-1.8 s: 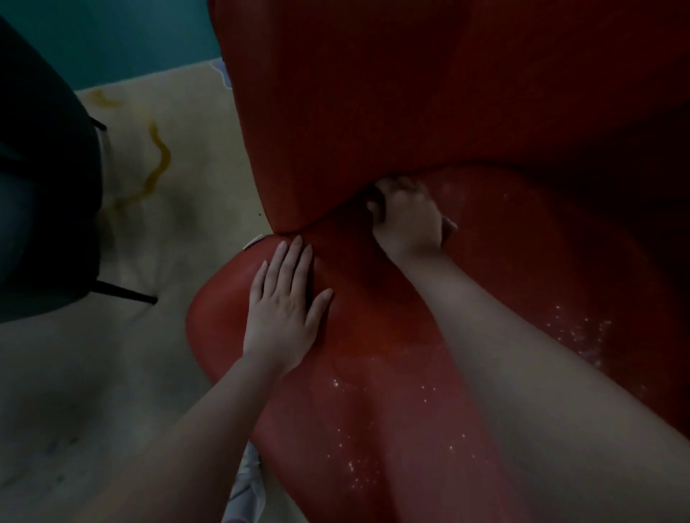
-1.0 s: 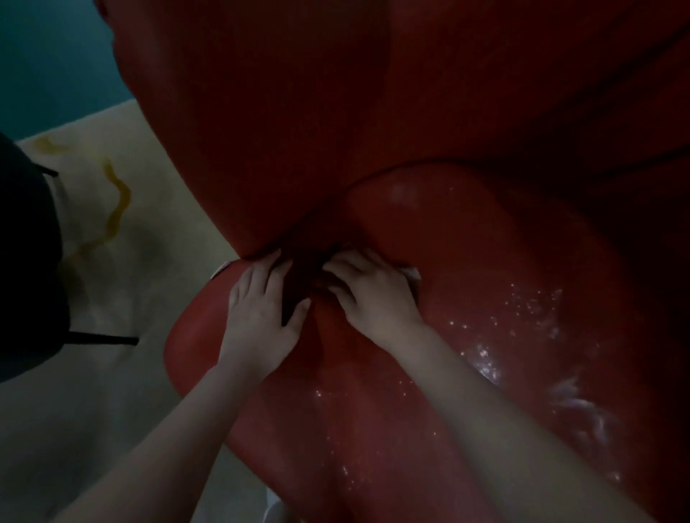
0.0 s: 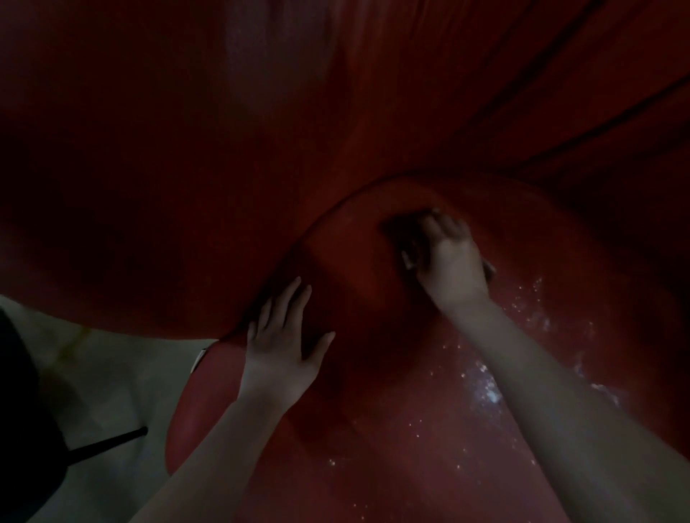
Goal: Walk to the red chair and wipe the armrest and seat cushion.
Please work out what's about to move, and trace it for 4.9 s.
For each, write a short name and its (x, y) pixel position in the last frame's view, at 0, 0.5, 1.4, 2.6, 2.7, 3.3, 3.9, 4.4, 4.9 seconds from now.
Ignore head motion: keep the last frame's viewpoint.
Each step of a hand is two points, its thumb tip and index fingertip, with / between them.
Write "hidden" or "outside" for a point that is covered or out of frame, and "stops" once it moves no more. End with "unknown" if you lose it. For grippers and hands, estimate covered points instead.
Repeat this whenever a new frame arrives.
brown cleaning cloth: (417, 246) (335, 246) (418, 254) (539, 221) (537, 202) (462, 195) (468, 185) (533, 221) (461, 291)
left hand: (331, 330)/(306, 281) (330, 331)/(307, 286) (330, 330)/(305, 283) (398, 271)/(378, 236) (398, 271)/(378, 236) (402, 272)/(380, 235) (398, 271)/(379, 236) (402, 270)/(379, 232) (385, 311)/(360, 274)
right hand: (412, 254)/(420, 227) (327, 242)/(320, 225) (416, 262)/(420, 240) (545, 221)/(555, 212) (539, 210)/(557, 199) (450, 198)/(448, 179) (458, 179)/(472, 171) (527, 219)/(536, 203) (455, 294)/(450, 274)

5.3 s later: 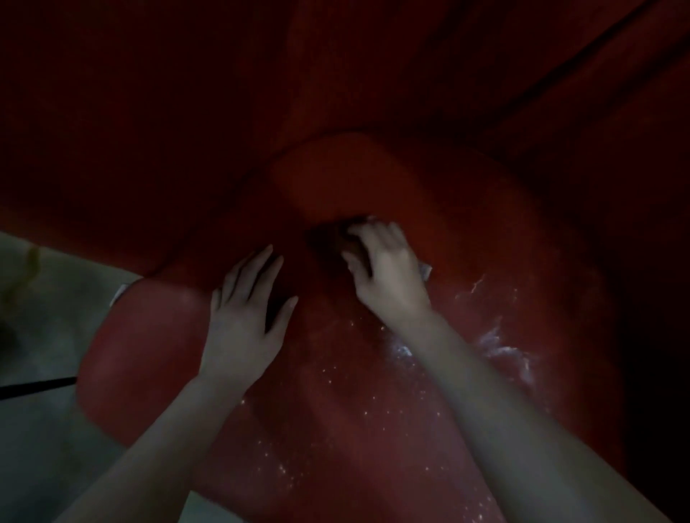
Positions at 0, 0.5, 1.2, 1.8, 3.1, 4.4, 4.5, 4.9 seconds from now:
brown cleaning cloth: (354, 250) (327, 270) (289, 361) (257, 402) (326, 472) (434, 347) (401, 365) (474, 342)
left hand: (292, 296)/(277, 258) (247, 321)/(238, 290) (194, 422)/(178, 387) (201, 429)/(178, 392) (227, 500)/(196, 457) (312, 430)/(292, 391) (321, 425)/(302, 385) (332, 395)/(319, 351)
right hand: (352, 255)/(354, 235) (333, 275)/(332, 254) (288, 369)/(276, 347) (258, 408)/(242, 392) (335, 479)/(313, 465) (437, 355)/(429, 336) (407, 372)/(397, 352) (474, 349)/(472, 330)

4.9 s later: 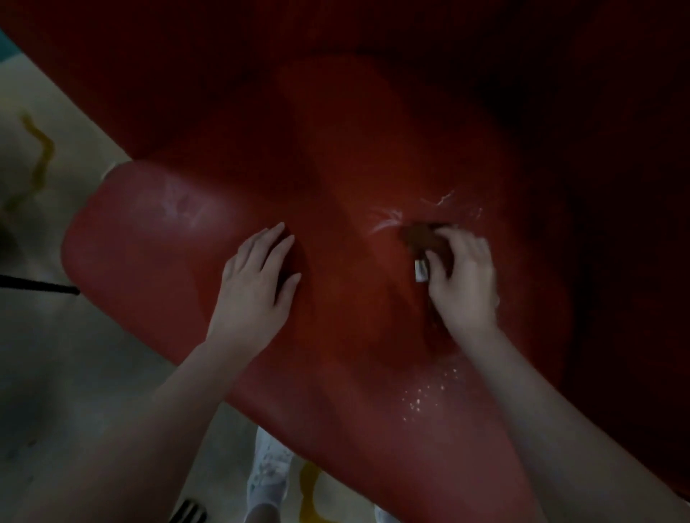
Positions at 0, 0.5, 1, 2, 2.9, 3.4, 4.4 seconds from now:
brown cleaning cloth: (434, 250) (373, 274) (329, 262) (433, 192) (349, 293) (371, 289) (474, 293)
left hand: (294, 275)/(287, 237) (302, 257)/(303, 220) (288, 250)/(300, 220) (299, 230)/(304, 198) (283, 250)/(286, 213) (321, 262)/(324, 228) (388, 295)/(388, 257)
right hand: (433, 256)/(434, 240) (377, 281)/(376, 261) (338, 274)/(331, 251) (430, 198)/(437, 184) (357, 310)/(347, 285) (378, 303)/(370, 278) (477, 303)/(482, 283)

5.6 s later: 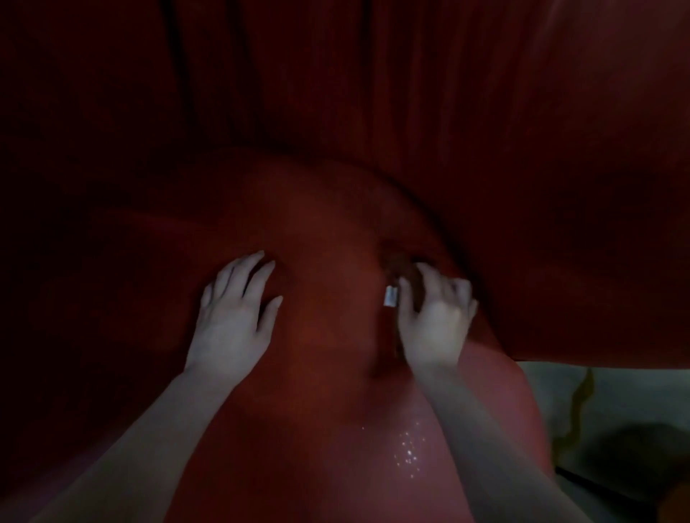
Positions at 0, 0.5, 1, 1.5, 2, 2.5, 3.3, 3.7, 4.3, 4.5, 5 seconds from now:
brown cleaning cloth: (410, 286) (424, 278) (340, 213) (327, 170) (391, 210) (283, 157) (242, 190) (362, 233) (396, 273) (352, 349) (359, 312)
left hand: (274, 300)/(267, 267) (275, 301)/(269, 266) (274, 300)/(270, 266) (273, 300)/(270, 266) (274, 297)/(271, 265) (268, 300)/(269, 271) (270, 301)/(266, 270) (284, 352)/(278, 318) (303, 420)/(285, 385) (310, 434)/(289, 400) (330, 481)/(299, 448)
right hand: (406, 279)/(418, 266) (427, 280)/(442, 259) (338, 218)/(347, 203) (329, 172)/(341, 160) (391, 212)/(407, 197) (280, 156)/(286, 143) (239, 194)/(227, 175) (364, 239)/(361, 221) (401, 282)/(399, 260) (365, 356)/(350, 334) (370, 319)/(354, 299)

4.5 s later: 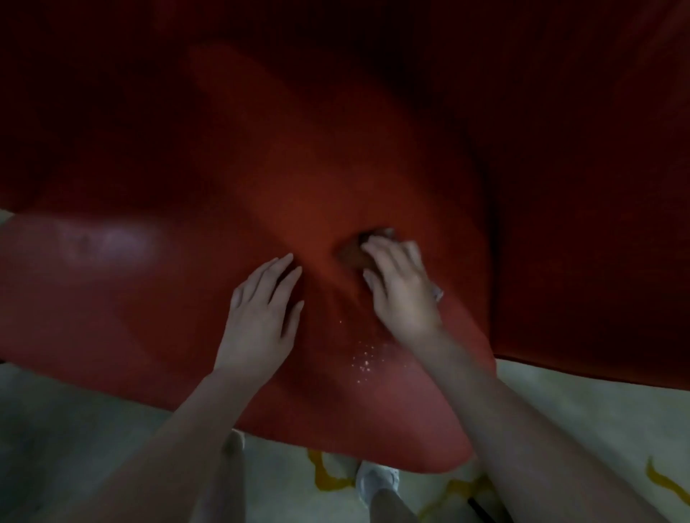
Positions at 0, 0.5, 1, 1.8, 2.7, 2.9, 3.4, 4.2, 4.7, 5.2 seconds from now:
brown cleaning cloth: (364, 259) (386, 234) (444, 278) (446, 325) (397, 317) (351, 376) (409, 399) (436, 442) (492, 449) outside
left hand: (299, 299)/(295, 269) (295, 343)/(283, 309) (292, 373)/(275, 340) (292, 400)/(274, 364) (306, 434)/(278, 401) (306, 433)/(278, 401) (303, 427)/(278, 402) (327, 438)/(308, 409) (366, 497)/(337, 445) outside
right hand: (372, 270)/(369, 246) (392, 243)/(388, 222) (451, 282)/(445, 262) (453, 330)/(454, 310) (404, 326)/(397, 303) (365, 383)/(349, 366) (418, 411)/(408, 384) (448, 455)/(432, 430) (496, 451)/(486, 424) outside

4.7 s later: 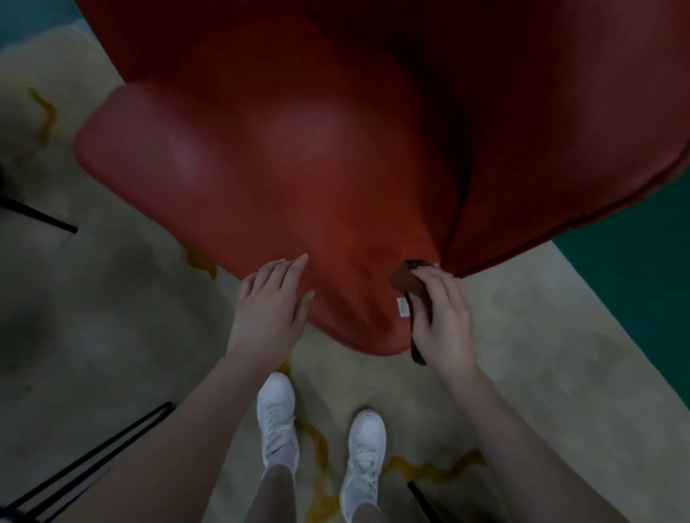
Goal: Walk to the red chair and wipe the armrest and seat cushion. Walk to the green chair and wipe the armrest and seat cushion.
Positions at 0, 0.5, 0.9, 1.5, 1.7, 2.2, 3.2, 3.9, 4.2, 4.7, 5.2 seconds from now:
brown cleaning cloth: (414, 293) (520, 296) outside hidden hidden hidden outside outside outside outside outside
left hand: (308, 290)/(298, 260) (369, 276)/(347, 238) (646, 272)/(528, 207) unknown
right hand: (416, 294)/(414, 273) (523, 297)/(517, 255) outside unknown

